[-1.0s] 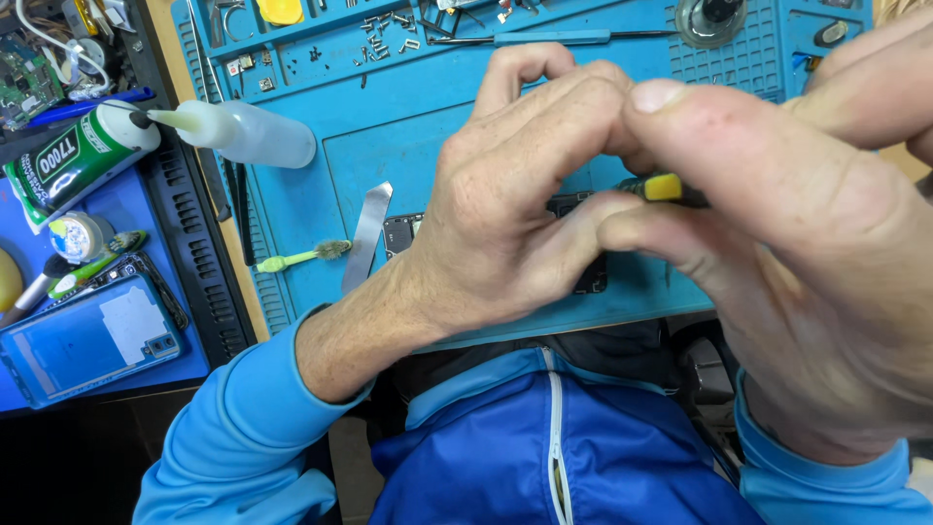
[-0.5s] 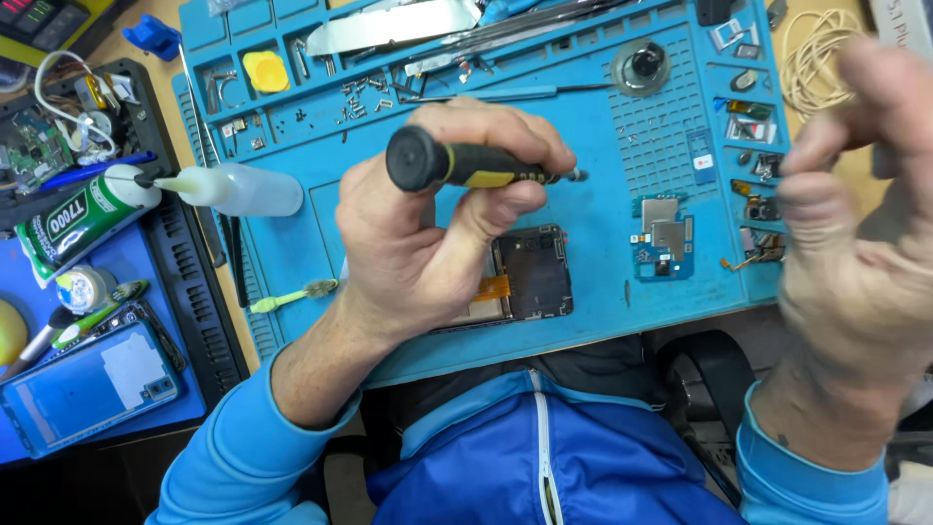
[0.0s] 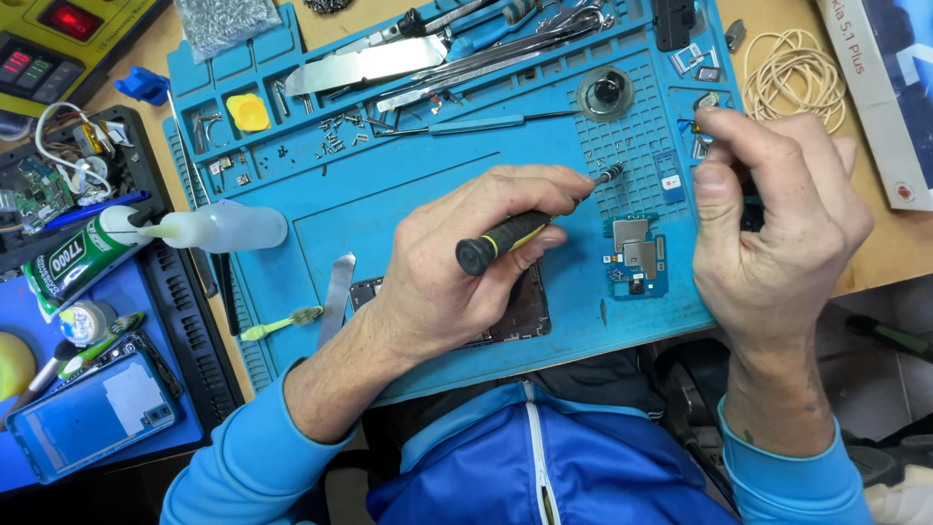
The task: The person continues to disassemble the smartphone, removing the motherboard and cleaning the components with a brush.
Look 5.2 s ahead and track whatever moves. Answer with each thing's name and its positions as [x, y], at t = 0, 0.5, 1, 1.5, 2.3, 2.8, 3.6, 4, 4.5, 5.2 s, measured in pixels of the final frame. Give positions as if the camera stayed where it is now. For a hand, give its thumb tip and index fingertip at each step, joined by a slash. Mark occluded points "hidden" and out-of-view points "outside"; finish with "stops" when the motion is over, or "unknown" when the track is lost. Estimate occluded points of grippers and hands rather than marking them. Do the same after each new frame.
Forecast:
black and yellow precision screwdriver: [528, 229] [531, 212] [490, 221] [485, 229] [490, 232] [491, 233] [492, 230] [497, 231] [481, 228] [498, 394]
left hand: [552, 230]/[566, 213] [555, 221]/[564, 201] [478, 237]/[478, 212] [463, 246]/[470, 223] [475, 249]/[482, 226] [473, 248]/[481, 223] [471, 244]/[476, 217] [476, 247]/[485, 220] [462, 242]/[467, 214] [538, 397]/[537, 362]
right hand: [710, 150]/[709, 115] [694, 155]/[689, 145] [637, 220]/[641, 211] [637, 231]/[662, 231] [633, 234]/[658, 236] [634, 240]/[657, 234] [641, 231]/[664, 233] [642, 229]/[665, 231] [605, 259]/[654, 212] [611, 208]/[639, 203]

